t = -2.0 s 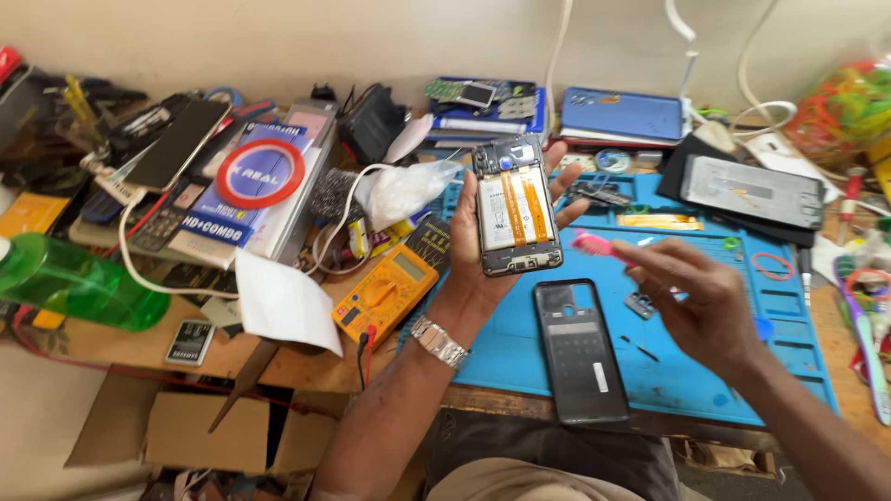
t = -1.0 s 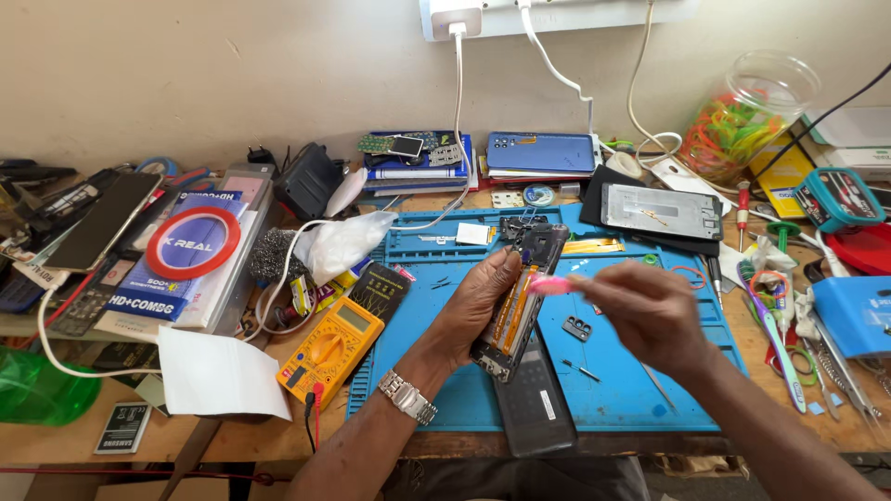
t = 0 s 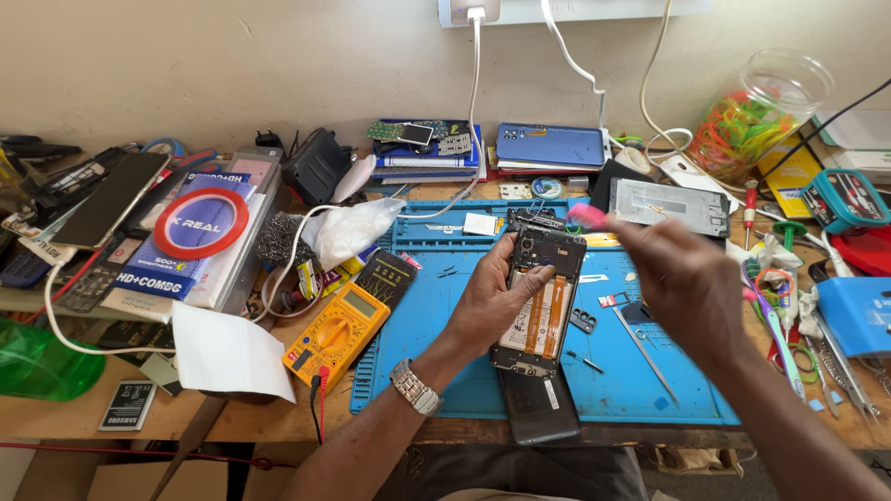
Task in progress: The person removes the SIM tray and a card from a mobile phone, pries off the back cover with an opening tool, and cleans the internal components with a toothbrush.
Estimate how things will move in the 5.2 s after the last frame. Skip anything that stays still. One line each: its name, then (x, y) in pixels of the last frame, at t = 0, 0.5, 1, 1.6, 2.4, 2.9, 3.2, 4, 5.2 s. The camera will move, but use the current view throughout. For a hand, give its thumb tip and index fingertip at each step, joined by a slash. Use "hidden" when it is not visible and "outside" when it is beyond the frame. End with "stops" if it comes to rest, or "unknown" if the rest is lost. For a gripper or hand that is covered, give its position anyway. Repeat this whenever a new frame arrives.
opened phone with exposed battery: (537, 301) (539, 302) (506, 257) (511, 249) (520, 292) (473, 262) (446, 292) (447, 321) (450, 316)
pink and white toothbrush: (657, 250) (640, 264) (643, 227) (595, 231) (597, 254) (702, 324) (719, 350) stops
black phone back cover: (537, 387) (537, 387) (537, 387) (537, 387) (537, 387) (537, 387) (537, 387) (537, 387) (573, 371)
left hand: (549, 269)/(551, 248) (555, 274)/(555, 248) (479, 234)/(484, 188) (535, 263)/(515, 203) (546, 272)/(535, 225) (425, 209)/(463, 191) (410, 234)/(446, 222) (441, 294)/(426, 260) (559, 424)/(582, 403)
right hand: (622, 248)/(606, 224) (603, 259)/(590, 228) (625, 223)/(618, 198) (567, 264)/(534, 221) (556, 265)/(518, 234) (653, 327)/(647, 306) (605, 384)/(613, 367) (594, 435)/(597, 426) (651, 357)/(645, 342)

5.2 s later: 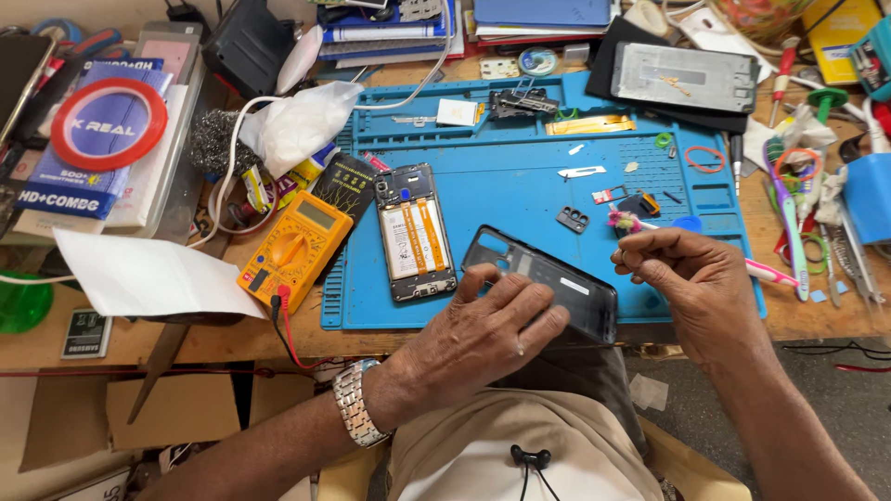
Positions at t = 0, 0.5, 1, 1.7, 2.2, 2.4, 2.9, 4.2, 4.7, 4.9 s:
black phone back cover: (543, 285) (547, 297) (546, 302) (547, 300) (545, 300) (546, 299) (560, 298) (526, 294) (539, 290) (547, 293)
thin black side button strip: hidden (554, 244) hidden hidden hidden hidden (536, 237) (559, 223) (545, 221) hidden
left hand: (529, 339)/(554, 317) (537, 347)/(558, 326) (541, 350)/(558, 334) (540, 350)/(556, 337) (537, 352)/(554, 333) (537, 353)/(554, 334) (521, 328)/(440, 250) (494, 301)/(496, 243) (513, 295)/(512, 232) (526, 293)/(522, 229)
right hand: (631, 262)/(627, 245) (564, 247)/(561, 230) (525, 272)/(513, 254) (526, 259)/(525, 249) (543, 272)/(521, 257) (542, 269)/(525, 249) (561, 258)/(551, 229) (582, 232)/(567, 222) (560, 238)/(549, 220) (542, 241)/(540, 216)

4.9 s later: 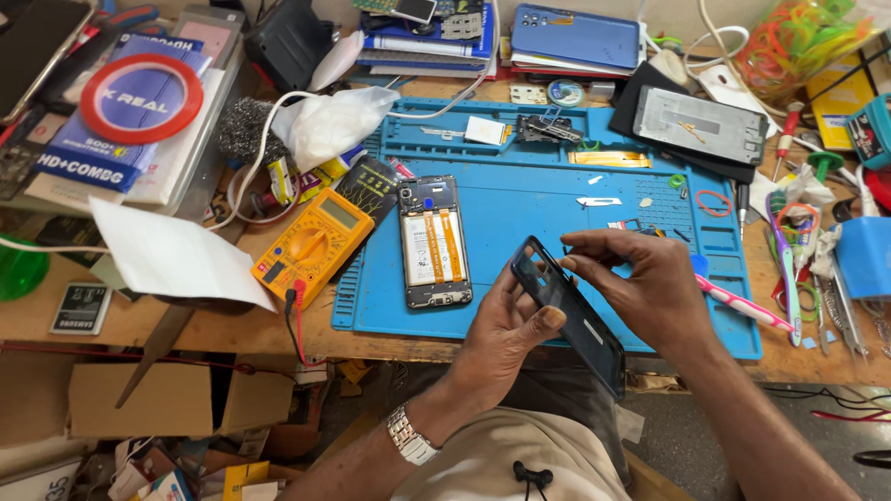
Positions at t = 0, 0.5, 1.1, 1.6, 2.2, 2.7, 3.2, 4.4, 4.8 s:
right hand: (570, 265)/(570, 241) (554, 267)/(551, 253) (553, 263)/(555, 253) (552, 262)/(553, 254) (549, 253)/(551, 251) (586, 283)/(580, 268) (569, 285)/(564, 273) (573, 290)/(574, 277) (572, 285)/(573, 276)

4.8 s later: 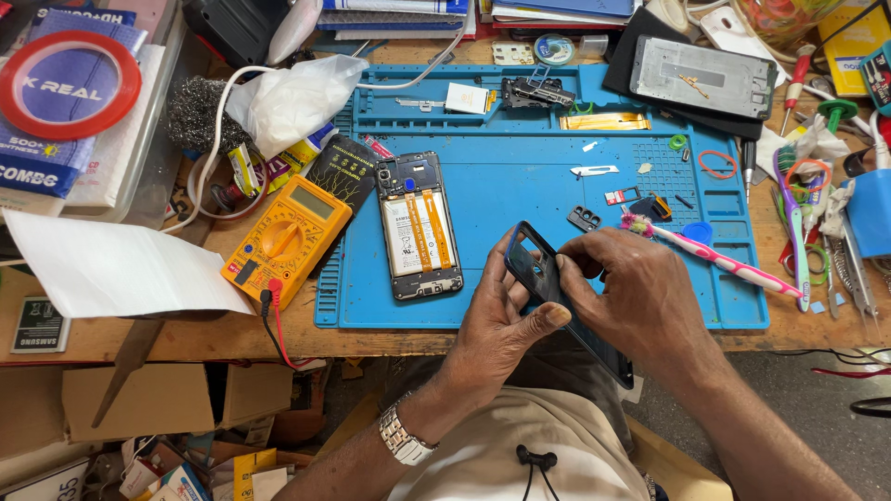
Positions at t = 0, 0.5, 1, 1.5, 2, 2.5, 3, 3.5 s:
right hand: (564, 264)/(566, 254) (565, 262)/(565, 252) (570, 264)/(565, 251) (569, 265)/(566, 254) (570, 268)/(569, 253) (569, 264)/(564, 254) (575, 263)/(568, 250) (587, 278)/(576, 261)

